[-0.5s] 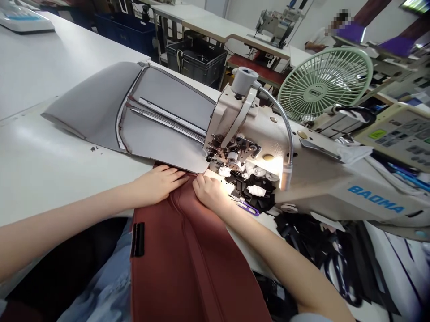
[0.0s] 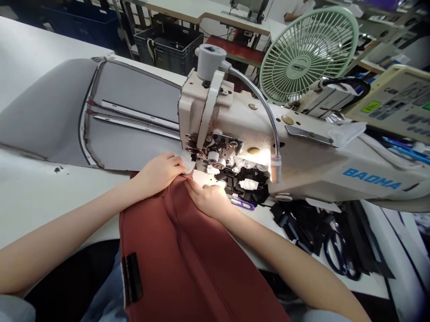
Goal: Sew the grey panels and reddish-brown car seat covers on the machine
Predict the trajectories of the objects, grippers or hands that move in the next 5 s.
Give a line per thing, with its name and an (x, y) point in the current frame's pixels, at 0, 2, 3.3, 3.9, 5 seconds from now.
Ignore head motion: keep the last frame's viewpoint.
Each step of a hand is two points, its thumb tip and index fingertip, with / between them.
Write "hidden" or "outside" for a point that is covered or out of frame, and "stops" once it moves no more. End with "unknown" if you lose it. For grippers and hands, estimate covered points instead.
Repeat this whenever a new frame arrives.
grey seat cover panel with white strips: (101, 116) (75, 147) (73, 213) (69, 199) (69, 210)
reddish-brown seat cover panel: (185, 259) (182, 266) (166, 284) (169, 276) (179, 222)
left hand: (180, 170)/(185, 173) (180, 168)/(184, 169) (184, 180)/(185, 180) (162, 202)/(184, 179) (160, 225)/(168, 218)
right hand: (195, 192)/(185, 184) (193, 178)/(189, 173) (177, 191)/(175, 180) (187, 207)/(180, 192) unknown

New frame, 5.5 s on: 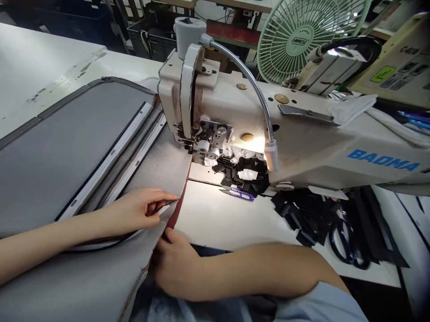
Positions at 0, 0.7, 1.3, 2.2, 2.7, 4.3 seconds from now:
grey seat cover panel with white strips: (77, 201) (96, 181) (99, 163) (107, 163) (108, 162) (106, 155)
reddish-brown seat cover panel: (175, 215) (181, 192) hidden hidden hidden hidden
left hand: (156, 215)/(177, 202) (168, 192)/(182, 184) (175, 172)/(187, 167) (176, 167)/(189, 162) (177, 168)/(190, 164) (178, 170)/(189, 162)

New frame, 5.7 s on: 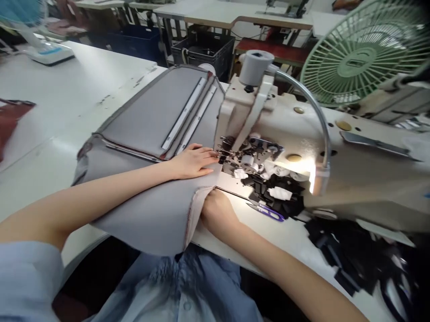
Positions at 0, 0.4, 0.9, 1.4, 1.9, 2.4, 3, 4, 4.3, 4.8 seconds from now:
grey seat cover panel with white strips: (155, 157) (153, 153) (155, 149) (162, 141) (161, 141) (156, 139) (159, 137) (165, 127) stops
left hand: (211, 169)/(218, 162) (211, 171)/(216, 165) (211, 170)/(210, 166) (213, 161)/(207, 163) (206, 187)/(219, 163) (202, 172)/(200, 178) (211, 185)/(209, 189) (215, 175)/(215, 172) (199, 188)/(210, 172) (211, 182)/(212, 179)

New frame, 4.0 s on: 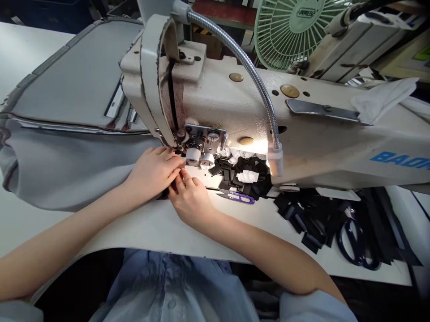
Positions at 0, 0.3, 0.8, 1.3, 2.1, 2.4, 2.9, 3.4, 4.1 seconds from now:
grey seat cover panel with white strips: (84, 125) (83, 128) (81, 128) (80, 126) (85, 122) (85, 120) (79, 122) (78, 119) (80, 117)
left hand: (175, 171)/(177, 167) (155, 192)/(166, 170) (172, 181)/(173, 176) (170, 177)/(179, 172) (178, 168)/(176, 168) (180, 163)/(173, 169) (174, 165)/(174, 166) (177, 167)/(177, 169) (171, 166)/(173, 161)
right hand: (171, 193)/(173, 186) (167, 194)/(167, 187) (168, 195)/(165, 184) (168, 199)/(169, 195) (168, 190)/(168, 185) (172, 184)/(170, 181) (171, 184)/(168, 178) (172, 183)/(172, 183) (173, 179)/(171, 174)

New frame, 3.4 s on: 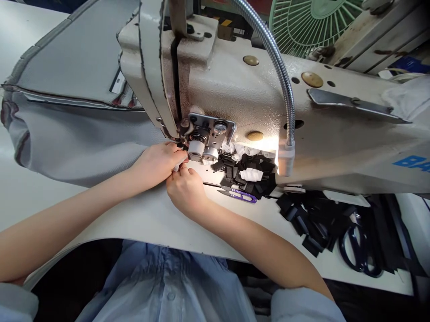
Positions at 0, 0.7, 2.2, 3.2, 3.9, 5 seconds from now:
left hand: (180, 160)/(179, 162) (173, 159)/(175, 153) (166, 162)/(181, 162) (164, 158)/(183, 159) (165, 154)/(182, 156) unknown
right hand: (173, 177)/(173, 177) (175, 172)/(173, 167) (176, 180)/(177, 188) (176, 179)/(178, 186) (173, 177)/(175, 182) unknown

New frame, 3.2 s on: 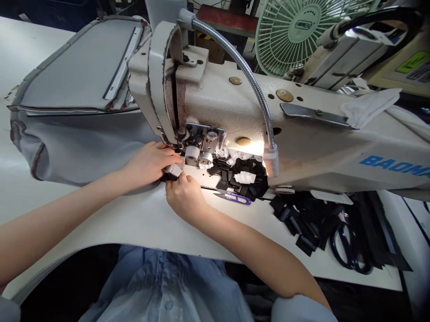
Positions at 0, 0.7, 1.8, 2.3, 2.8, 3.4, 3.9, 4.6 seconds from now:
grey seat cover panel with white strips: (87, 109) (87, 108) hidden hidden (54, 111) (70, 96) (82, 98) (80, 105)

